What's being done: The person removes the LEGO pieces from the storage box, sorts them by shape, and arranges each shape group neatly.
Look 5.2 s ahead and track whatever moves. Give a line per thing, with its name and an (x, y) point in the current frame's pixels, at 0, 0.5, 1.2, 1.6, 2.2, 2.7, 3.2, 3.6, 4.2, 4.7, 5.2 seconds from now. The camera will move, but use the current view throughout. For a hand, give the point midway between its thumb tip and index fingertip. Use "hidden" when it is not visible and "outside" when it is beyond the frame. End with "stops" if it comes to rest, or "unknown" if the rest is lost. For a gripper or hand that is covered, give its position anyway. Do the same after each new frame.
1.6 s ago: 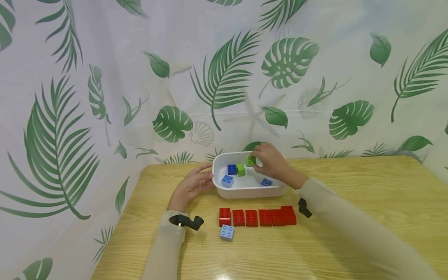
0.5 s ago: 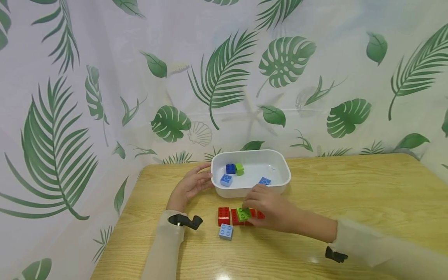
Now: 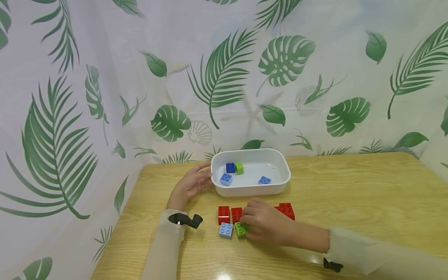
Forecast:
right hand: (247, 222) (245, 223) (244, 222) (244, 222) (245, 223) (245, 221) (243, 206) (254, 176) (266, 173) (265, 176) (262, 173)

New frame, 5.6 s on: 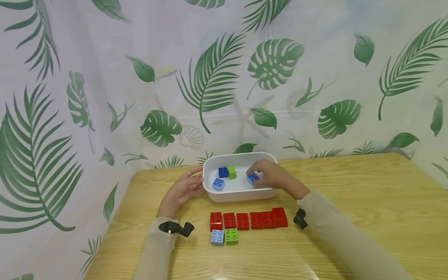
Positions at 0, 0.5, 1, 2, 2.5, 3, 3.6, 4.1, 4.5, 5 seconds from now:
light blue square brick: (253, 178) (252, 178) (254, 178) (251, 171) (249, 166) (244, 183) (247, 223) (248, 234) stops
right hand: (254, 177) (254, 178) (255, 176) (256, 169) (255, 165) (252, 181) (253, 216) (254, 226) stops

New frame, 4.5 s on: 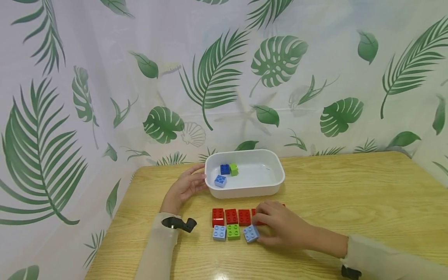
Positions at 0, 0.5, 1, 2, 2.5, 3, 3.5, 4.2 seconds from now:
right hand: (259, 224) (258, 225) (257, 226) (243, 183) (240, 166) stops

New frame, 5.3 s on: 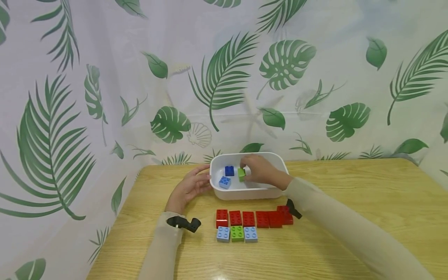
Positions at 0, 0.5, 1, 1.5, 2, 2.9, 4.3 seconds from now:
lime green square brick: (242, 173) (246, 172) (251, 175) (260, 193) (263, 217) (263, 232) (263, 232)
right hand: (248, 172) (252, 171) (257, 174) (264, 191) (265, 213) (266, 226) (262, 222)

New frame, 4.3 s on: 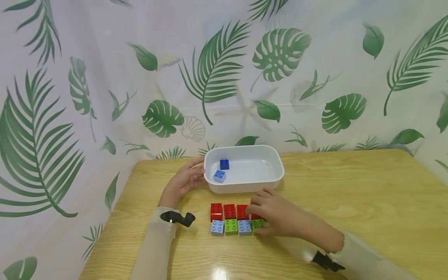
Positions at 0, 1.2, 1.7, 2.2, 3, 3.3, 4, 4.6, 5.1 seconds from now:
dark blue square brick: (224, 164) (224, 164) (225, 165) (225, 165) (227, 165) (229, 166) (232, 163) (246, 167) (263, 189)
right hand: (256, 216) (233, 162) (232, 161) (230, 163) (234, 164) (236, 165) (239, 163) (253, 166) (270, 186)

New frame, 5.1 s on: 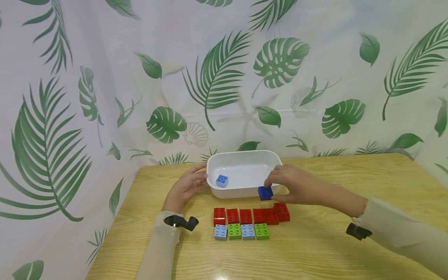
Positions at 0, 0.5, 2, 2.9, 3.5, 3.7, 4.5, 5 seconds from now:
dark blue square brick: (265, 193) (272, 216) (273, 230) stops
right hand: (272, 190) (278, 210) (278, 225) (273, 220) (250, 192) (243, 185) (227, 177) (225, 180)

